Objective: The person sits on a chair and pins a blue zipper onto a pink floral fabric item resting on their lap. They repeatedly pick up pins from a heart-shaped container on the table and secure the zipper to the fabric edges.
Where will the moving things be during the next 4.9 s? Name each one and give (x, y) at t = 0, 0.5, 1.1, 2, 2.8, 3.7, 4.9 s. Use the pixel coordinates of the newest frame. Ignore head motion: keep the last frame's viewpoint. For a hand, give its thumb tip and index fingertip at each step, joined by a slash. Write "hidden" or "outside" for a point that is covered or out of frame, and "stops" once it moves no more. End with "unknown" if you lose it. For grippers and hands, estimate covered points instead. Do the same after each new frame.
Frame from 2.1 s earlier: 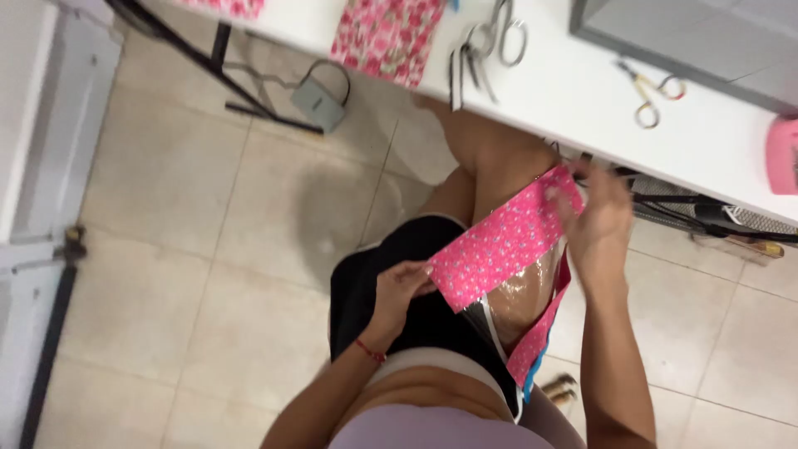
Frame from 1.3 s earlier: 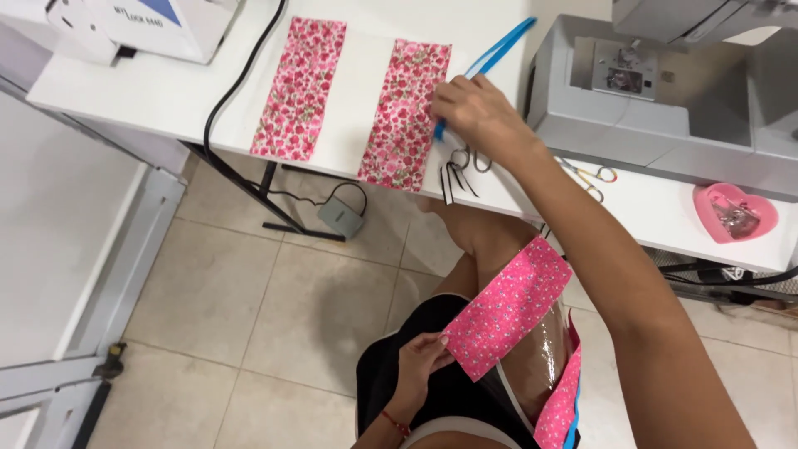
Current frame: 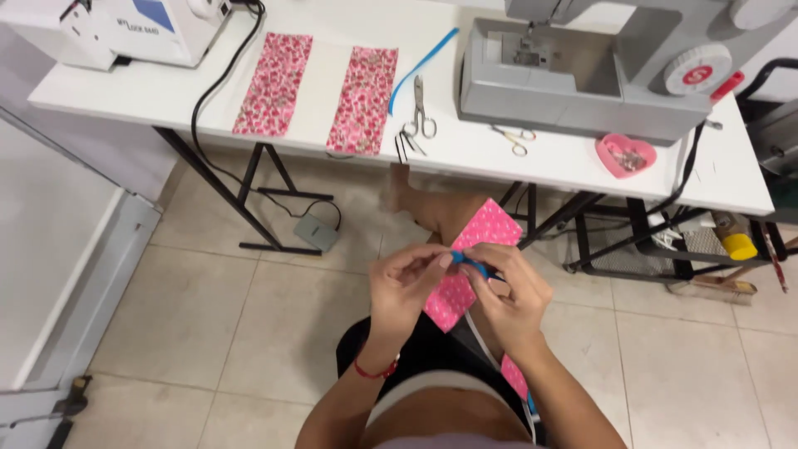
pink floral fabric piece with clear plastic panel: (464, 284) (464, 284) (464, 284) (464, 284) (464, 284) (464, 284) (457, 244)
blue zipper strip: (481, 271) (500, 379) (477, 396) (427, 367) (412, 282) (463, 287) (496, 207)
left hand: (451, 256)/(451, 250) (469, 342)/(471, 336) (464, 352)/(464, 354) (413, 309)/(413, 309) (312, 240)/(311, 239) (420, 307)/(420, 306) (416, 287)/(417, 287)
right hand: (460, 261)/(468, 253) (476, 327)/(475, 328) (457, 352)/(460, 343) (420, 393)/(413, 395) (512, 325)/(503, 313) (429, 296)/(423, 282) (500, 205)/(501, 202)

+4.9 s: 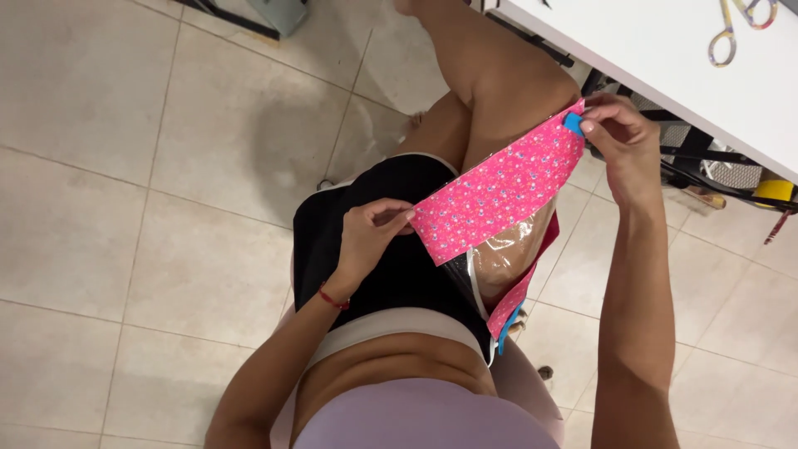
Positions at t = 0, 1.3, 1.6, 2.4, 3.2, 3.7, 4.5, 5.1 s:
pink floral fabric piece with clear plastic panel: (503, 203) (508, 213) (497, 222) (478, 233) (477, 234) (477, 234) (480, 234) (499, 220)
blue zipper strip: (575, 123) (608, 141) (584, 181) (547, 171) (552, 171) (552, 170) (548, 173) (511, 186)
left hand: (413, 212)/(414, 209) (436, 199)/(440, 192) (438, 198)/(440, 191) (435, 194)/(441, 190) (443, 198)/(440, 190) (443, 197)/(440, 189) (439, 199)/(439, 191) (439, 200)/(435, 195)
right hand: (582, 122)/(587, 121) (618, 134)/(623, 130) (499, 198)/(502, 192) (449, 197)/(450, 190) (448, 194)/(450, 189) (447, 195)/(450, 189) (454, 191)/(447, 184) (566, 167)/(557, 154)

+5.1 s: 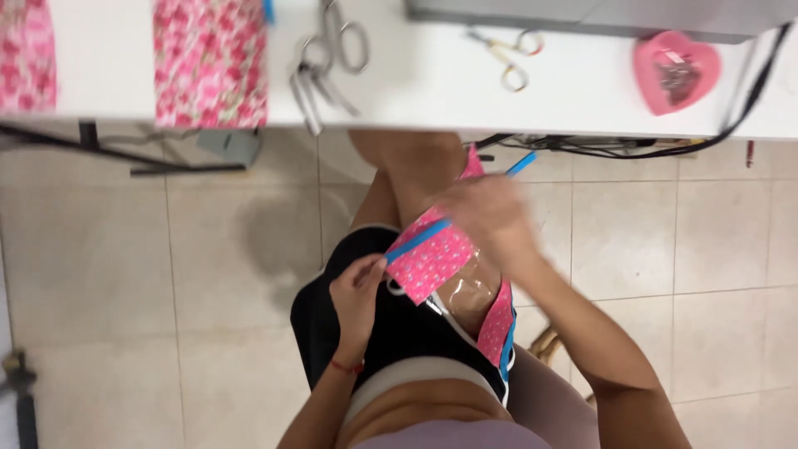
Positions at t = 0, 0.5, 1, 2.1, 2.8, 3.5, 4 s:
pink floral fabric piece with clear plastic panel: (446, 256) (455, 242) (456, 240) stops
blue zipper strip: (443, 224) (460, 207) (457, 208) (461, 208) (467, 206) (458, 210) (457, 216)
left hand: (385, 260)/(383, 256) (382, 258)/(385, 254) (381, 259)/(383, 254) (383, 262)/(383, 258) (388, 264)/(387, 257) (387, 275)/(391, 269) (390, 278)/(394, 271)
right hand: (453, 202)/(443, 194) (701, 72)/(678, 61) (696, 68)/(699, 58) (394, 273)/(397, 268) (396, 274)/(396, 267) (398, 278)/(400, 274) (394, 281)/(399, 275)

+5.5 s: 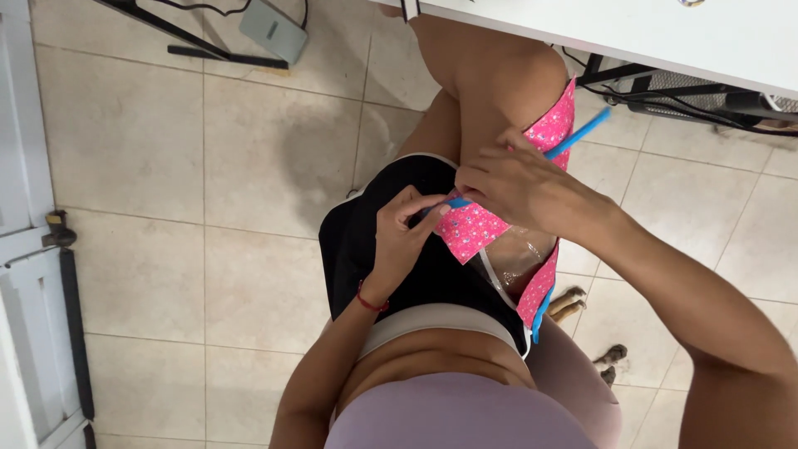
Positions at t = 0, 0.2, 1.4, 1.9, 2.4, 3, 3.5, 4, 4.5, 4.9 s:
pink floral fabric piece with clear plastic panel: (491, 227) (496, 223) (500, 218) (500, 218) (492, 222) (495, 220) (488, 225) (486, 231) (520, 204) (516, 204)
blue zipper strip: (549, 155) (567, 161) (493, 186) (467, 204) (465, 199) (491, 180) (545, 161) (546, 165) (514, 177) (514, 177)
left hand: (447, 208)/(446, 193) (446, 209)/(446, 194) (450, 218)/(454, 198) (449, 221)/(451, 199) (444, 218)/(444, 200) (443, 216)/(444, 199) (443, 217)/(442, 195) (460, 199)/(455, 197) (452, 205)/(454, 206) (454, 206)/(454, 208)
right hand: (467, 195)/(473, 193) (471, 191)/(478, 186) (474, 200)/(485, 197) (480, 191)/(485, 195) (471, 188)/(474, 188) (469, 188)/(466, 184) (463, 189)/(465, 189) (453, 191)/(461, 189) outside outside

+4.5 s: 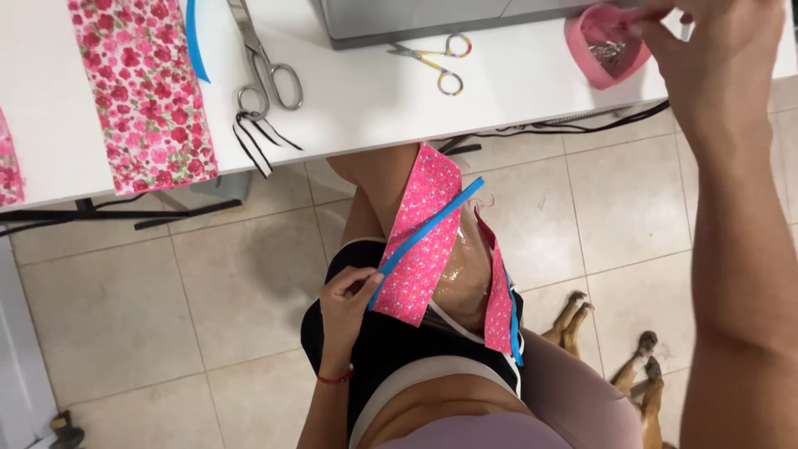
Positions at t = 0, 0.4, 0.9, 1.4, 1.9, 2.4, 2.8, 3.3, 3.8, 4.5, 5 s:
pink floral fabric piece with clear plastic panel: (434, 252) (431, 253) (430, 255) (430, 255) (430, 255) (429, 250) (426, 245) (426, 244) (432, 238) stops
right hand: (638, 21)/(635, 11) (632, 49)/(609, 43) (624, 43)/(607, 34) (641, 43)/(634, 31) (626, 47)/(614, 26) (632, 21)/(644, 30) (375, 293)/(371, 283) (398, 287)/(399, 281) (396, 286)/(403, 278) (393, 282)/(392, 274) (396, 279)/(396, 275)

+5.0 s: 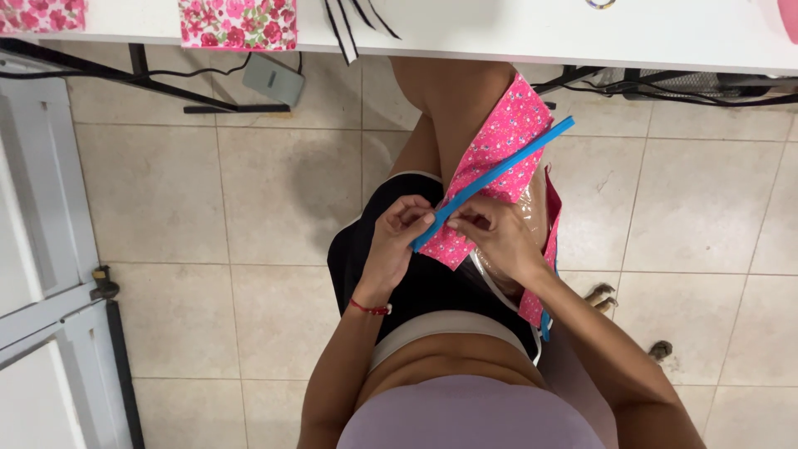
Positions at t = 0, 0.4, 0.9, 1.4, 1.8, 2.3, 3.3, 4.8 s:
pink floral fabric piece with clear plastic panel: (504, 185) (504, 183) (502, 185) (499, 185) (473, 223) (470, 214) (472, 203) (474, 210)
blue zipper strip: (489, 176) (489, 173) (489, 174) (492, 169) (461, 187) (469, 184) (442, 192) (476, 170)
left hand: (435, 217)/(428, 204) (435, 221)/(428, 214) (436, 221)/(426, 215) (441, 210)/(435, 191) (438, 201)/(439, 197) (434, 201)/(435, 195) (433, 209)/(431, 193) (439, 201)/(437, 189)
right hand: (450, 221)/(451, 216) (450, 225)/(452, 222) (449, 229)/(447, 223) (447, 226)/(444, 215) (444, 195)/(446, 185) (457, 194)/(457, 187) (456, 175)/(451, 181) (459, 184)/(459, 177)

